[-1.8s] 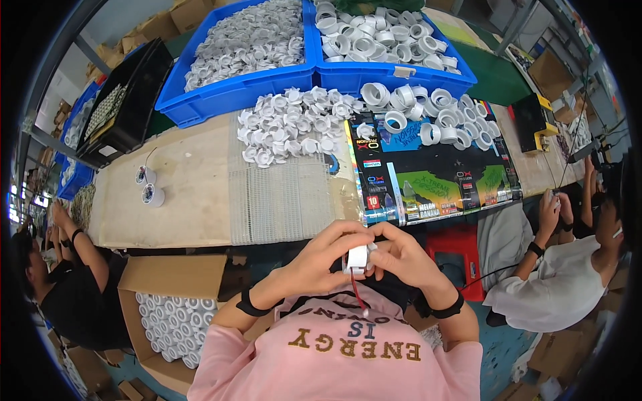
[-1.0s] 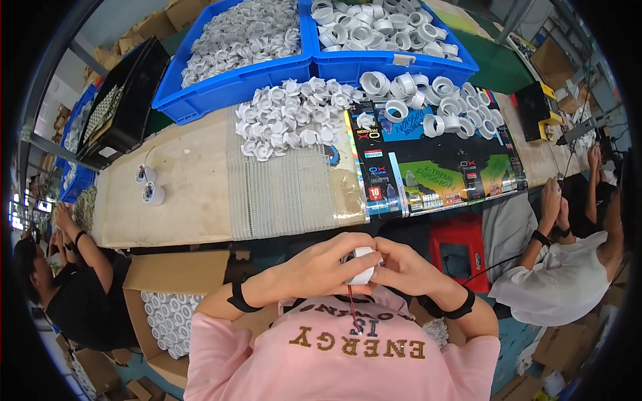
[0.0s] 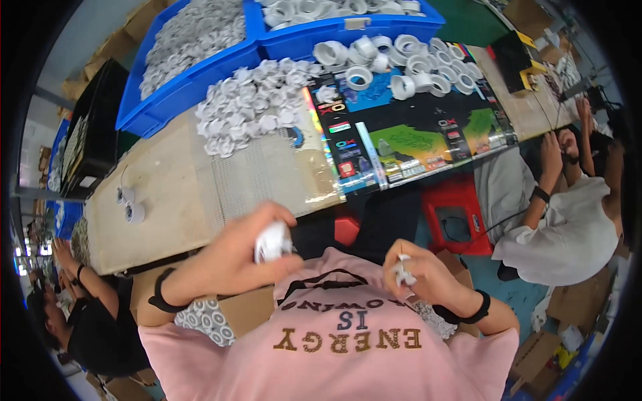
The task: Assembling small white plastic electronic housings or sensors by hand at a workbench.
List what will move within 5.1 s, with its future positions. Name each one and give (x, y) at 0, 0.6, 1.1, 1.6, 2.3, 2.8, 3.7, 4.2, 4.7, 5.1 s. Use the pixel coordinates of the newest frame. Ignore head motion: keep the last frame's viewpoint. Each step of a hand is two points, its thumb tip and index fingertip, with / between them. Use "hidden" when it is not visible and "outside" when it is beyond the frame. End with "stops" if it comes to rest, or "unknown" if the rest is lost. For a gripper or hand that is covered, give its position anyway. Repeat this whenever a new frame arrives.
white motor housing with red wire: (272, 244) (325, 238) (293, 247) (291, 233) (296, 215) (302, 214) (306, 212) (304, 217) (288, 213) (295, 214)
white plastic impeller: hidden hidden hidden hidden (318, 208) (321, 212) (321, 214) (317, 211) (301, 204) hidden
white plastic ring cover: (403, 87) (403, 87) (403, 87) (403, 87) (403, 87) (403, 87) (403, 87) (392, 80) (334, 137) (318, 205)
left hand: (291, 261)/(286, 227) (315, 210)/(344, 224) (278, 225)/(308, 235) (277, 210)/(304, 217) (290, 204)/(292, 201) (294, 207)/(293, 202) (298, 202)/(305, 198) (288, 188)/(319, 200) (275, 192)/(298, 189) (281, 194)/(303, 191)
right hand: (398, 266)/(392, 273) (474, 287)/(481, 283) (303, 129)/(311, 116) (293, 129)/(304, 115) (308, 227)/(323, 216) (313, 229)/(326, 217) (334, 214)/(347, 197) (393, 83)/(398, 91) (337, 145)/(337, 151) (321, 226)/(328, 210)

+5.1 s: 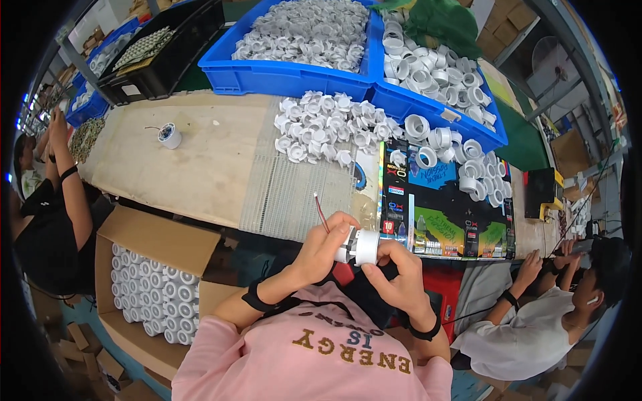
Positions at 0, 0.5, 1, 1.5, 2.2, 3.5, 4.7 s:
white motor housing with red wire: (344, 246) (346, 249) (349, 254) (351, 266) (351, 267) (359, 242) (205, 164)
white plastic ring cover: (367, 248) (366, 253) (367, 258) (369, 268) (368, 271) (354, 254) (226, 152)
left hand: (345, 225)/(357, 230) (345, 231)/(356, 235) (348, 236)/(357, 238) (347, 251)/(357, 245) (350, 258)/(359, 253) (348, 214)/(362, 224) (210, 143)/(225, 154)
right hand: (363, 266)/(374, 255) (357, 275)/(379, 237) (354, 282)/(378, 240) (350, 293)/(376, 255) (346, 302)/(371, 259) (343, 264)/(372, 243) (371, 223)/(373, 218)

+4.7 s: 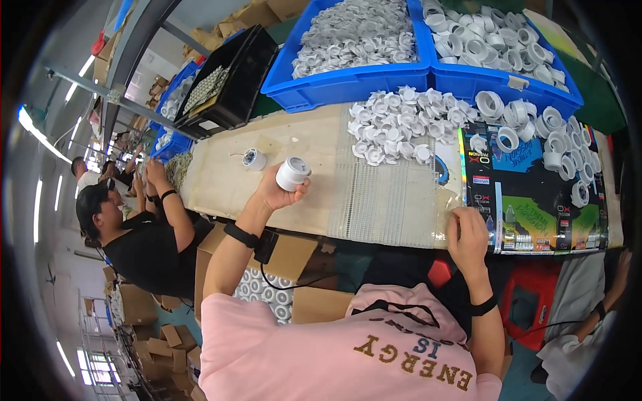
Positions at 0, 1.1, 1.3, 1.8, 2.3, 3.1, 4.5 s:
white motor housing with red wire: (289, 179) (255, 151) stops
white plastic ring cover: (295, 169) (254, 158) stops
white motor housing with red wire: (581, 194) (539, 222) (477, 257) (457, 261) (452, 291) (311, 158) (389, 267)
white plastic impeller: hidden (540, 221) (477, 253) (462, 269) (470, 292) (480, 326) hidden
left hand: (291, 161)/(305, 168) (466, 263)/(465, 266) (469, 228)/(493, 264) (460, 259)/(459, 250) (455, 298)/(466, 271) (351, 199)/(351, 185) (394, 256)/(408, 254)
right hand: (455, 220)/(457, 215) (561, 214)/(536, 206) (493, 263)/(485, 244) (451, 281)/(472, 257) (446, 291)/(439, 272) (470, 325)/(467, 329) (469, 155)/(481, 140)

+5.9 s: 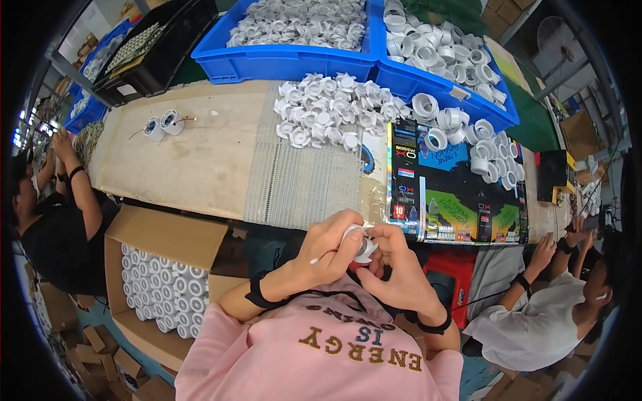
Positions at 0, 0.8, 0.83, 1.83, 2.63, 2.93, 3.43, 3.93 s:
white motor housing with red wire: (355, 242) (338, 230) (336, 231) (364, 236) (360, 251) (358, 251) (335, 224) (172, 137)
white plastic impeller: (367, 248) (350, 232) (348, 234) hidden hidden hidden hidden hidden
white plastic ring cover: (435, 139) (435, 139) (435, 139) (378, 244) (376, 254) (372, 257) (337, 207) (178, 145)
left hand: (359, 231)/(360, 228) (344, 213)/(357, 222) (340, 210)/(355, 219) (358, 218)/(364, 216) (358, 229)/(366, 233) (358, 238)/(364, 234) (329, 195)/(359, 215) (179, 144)/(167, 126)
right hand: (361, 268)/(373, 234) (403, 195)/(408, 180) (415, 174)/(419, 161) (365, 263)/(390, 231) (365, 271)/(379, 233) (354, 274)/(372, 235) (380, 243)/(391, 220) (493, 194)/(501, 190)

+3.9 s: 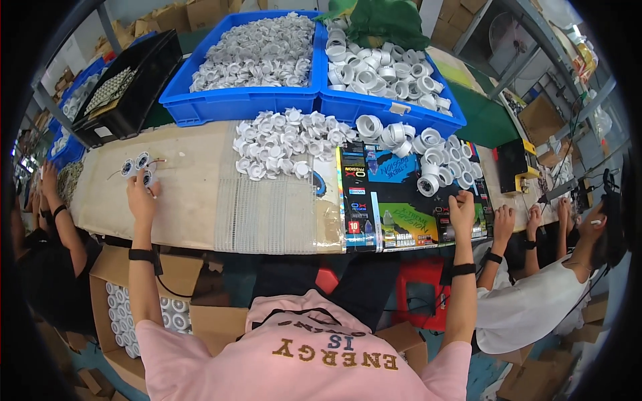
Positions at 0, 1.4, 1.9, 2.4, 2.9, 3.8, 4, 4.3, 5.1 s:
white motor housing with red wire: (428, 185) (343, 278) (342, 332) (297, 288) (332, 279) (297, 270) (282, 263) (279, 247) (307, 254)
white plastic impeller: hidden (345, 274) (349, 329) (388, 305) hidden hidden hidden hidden hidden
white plastic impeller: hidden hidden hidden hidden hidden (304, 170) (310, 171) (313, 241) (327, 264)
left hand: (153, 185)/(141, 168) (343, 282)/(342, 258) (335, 347)/(345, 315) (305, 296)/(306, 283) (320, 291)/(321, 282) (318, 274)/(317, 263) (290, 247)/(303, 251) (280, 224)/(294, 230) (317, 246)/(312, 241)
right hand: (450, 196)/(459, 191) (333, 273)/(323, 265) (338, 337)/(339, 322) (384, 304)/(383, 298) (425, 351)/(432, 347) (311, 177)/(313, 158) (310, 186)/(315, 167) (313, 248)/(322, 242) (330, 255)/(319, 271)

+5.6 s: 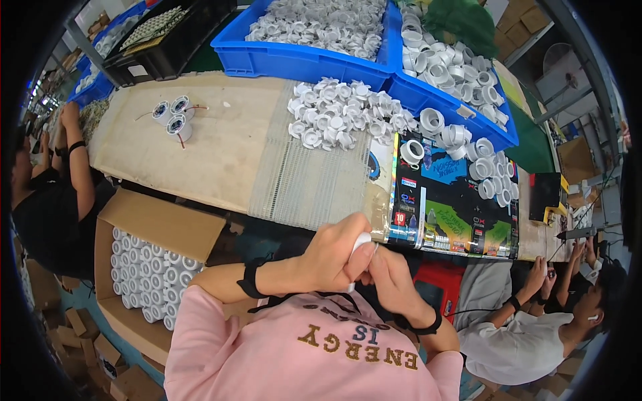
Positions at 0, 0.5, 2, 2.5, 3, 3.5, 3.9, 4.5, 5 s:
white motor housing with red wire: (362, 247) (347, 235) (363, 280) (351, 239) (361, 245) (345, 228) (233, 146) (194, 116) (194, 116)
white plastic ring cover: (412, 152) (411, 163) (382, 288) (361, 225) (368, 256) (360, 221) (235, 153) (198, 123) (198, 123)
left hand: (369, 242)/(368, 234) (351, 210)/(360, 216) (360, 268)/(372, 256) (342, 215)/(373, 218) (337, 209)/(366, 229) (329, 177)/(352, 200) (237, 108)/(231, 123) (360, 172)/(355, 164) (363, 136)/(362, 129)
right hand: (372, 254)/(357, 266) (407, 176)/(414, 173) (365, 314)/(389, 269) (349, 257)/(369, 216) (347, 263)/(378, 228) (338, 254)/(374, 215) (419, 230)/(425, 221) (420, 221)/(420, 217) (418, 224)/(419, 220)

